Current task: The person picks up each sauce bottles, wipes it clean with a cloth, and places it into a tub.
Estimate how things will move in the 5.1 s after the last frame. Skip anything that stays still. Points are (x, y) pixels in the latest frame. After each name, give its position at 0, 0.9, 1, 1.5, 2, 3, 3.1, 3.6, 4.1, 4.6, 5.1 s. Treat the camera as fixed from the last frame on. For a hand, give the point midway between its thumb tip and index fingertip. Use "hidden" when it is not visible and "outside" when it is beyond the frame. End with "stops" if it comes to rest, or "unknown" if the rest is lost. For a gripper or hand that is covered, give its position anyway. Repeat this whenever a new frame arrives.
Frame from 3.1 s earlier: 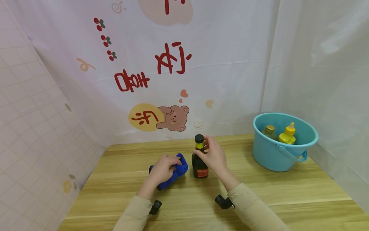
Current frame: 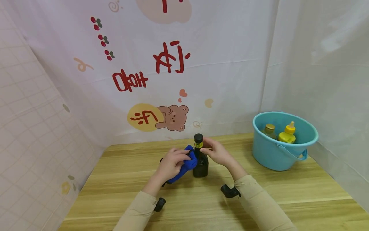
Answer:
blue cloth: (183, 166) (181, 172) (181, 174) (180, 177) (178, 175) (184, 152) (185, 153) (186, 156) (185, 160) (184, 164) (183, 167)
left hand: (188, 162) (185, 169) (185, 170) (187, 172) (185, 170) (186, 148) (187, 148) (188, 151) (189, 156) (188, 160) (187, 162)

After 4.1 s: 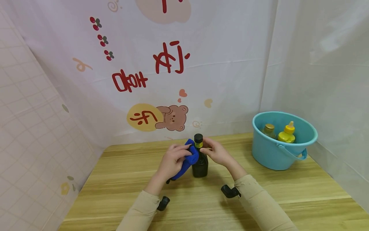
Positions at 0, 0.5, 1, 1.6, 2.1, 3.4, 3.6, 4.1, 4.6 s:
blue cloth: (186, 160) (185, 164) (183, 167) (181, 170) (181, 174) (180, 176) (178, 176) (173, 175) (169, 171)
left hand: (189, 156) (188, 160) (187, 162) (185, 165) (186, 170) (186, 173) (185, 172) (178, 171) (173, 167)

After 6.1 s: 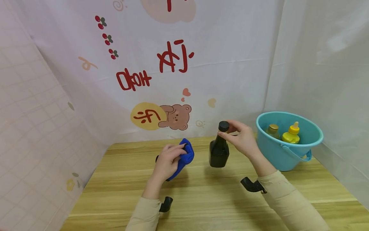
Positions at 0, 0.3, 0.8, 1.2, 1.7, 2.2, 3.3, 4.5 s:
dark soy sauce bottle: (220, 149) (235, 137) (265, 115) (289, 111) (297, 119) (292, 129) (287, 138) (287, 138)
blue cloth: (180, 159) (182, 158) (171, 159) (159, 162) (155, 164) (154, 166) (155, 167) (158, 167)
left hand: (184, 155) (185, 155) (174, 155) (165, 158) (160, 160) (159, 162) (161, 163) (163, 163)
right hand: (222, 128) (240, 116) (277, 91) (305, 84) (308, 94) (300, 108) (290, 128) (293, 126)

